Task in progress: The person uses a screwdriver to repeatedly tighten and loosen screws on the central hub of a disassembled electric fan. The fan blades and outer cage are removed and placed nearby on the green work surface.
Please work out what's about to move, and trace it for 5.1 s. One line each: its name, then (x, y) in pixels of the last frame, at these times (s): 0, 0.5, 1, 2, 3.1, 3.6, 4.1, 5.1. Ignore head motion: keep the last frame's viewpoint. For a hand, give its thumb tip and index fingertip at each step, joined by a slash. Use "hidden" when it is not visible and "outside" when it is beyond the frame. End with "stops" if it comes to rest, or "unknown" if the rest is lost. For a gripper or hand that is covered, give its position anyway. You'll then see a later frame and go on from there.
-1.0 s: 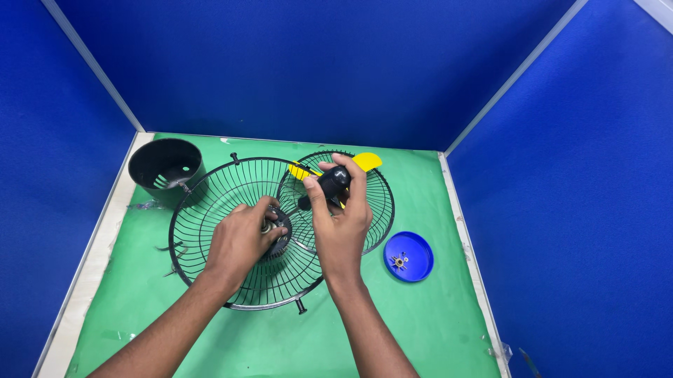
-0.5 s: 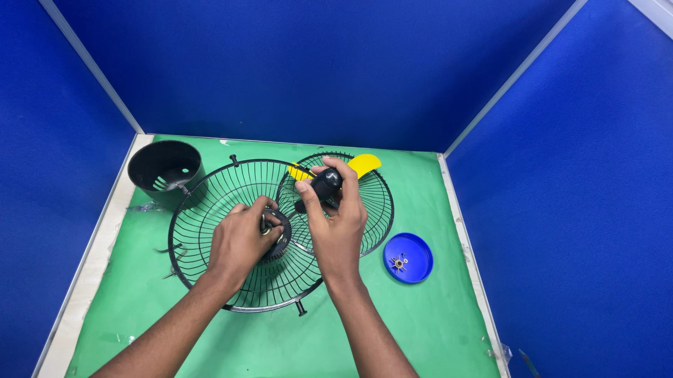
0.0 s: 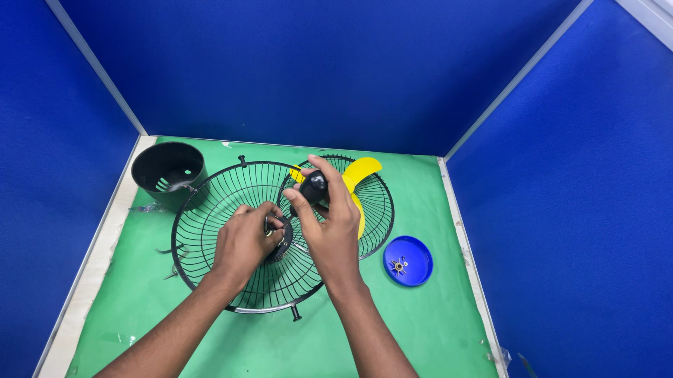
black-handled screwdriver: (307, 197) (289, 192) (290, 189) (311, 190) (300, 194) stops
left hand: (281, 236)/(277, 218) (283, 234)/(276, 220) (283, 236)/(277, 222) (282, 235)/(277, 218) (285, 244)/(274, 218) (286, 244)/(274, 219) (284, 237)/(278, 217) (196, 245)/(215, 242)
right hand: (288, 192)/(310, 156) (281, 188)/(288, 153) (289, 181)/(290, 150) (305, 186)/(321, 155) (293, 181)/(299, 161) (288, 182)/(294, 162) (292, 182)/(293, 160) (291, 185)/(298, 163)

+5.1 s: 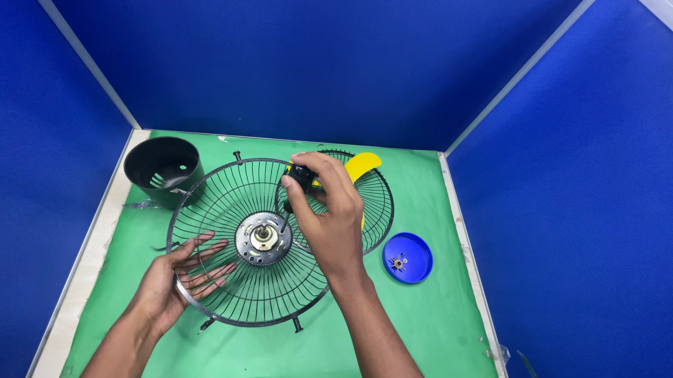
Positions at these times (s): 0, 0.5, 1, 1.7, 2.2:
black-handled screwdriver: (294, 192) (286, 189) (277, 186) (277, 181) (283, 188)
black wire fan guard with motor: (262, 237) (253, 228) stops
left hand: (191, 241)/(211, 237) (171, 233)/(200, 231) stops
right hand: (288, 179)/(295, 156) (281, 179)/(285, 155) (262, 177)/(268, 146) (276, 169)/(272, 136) (269, 175)/(282, 152)

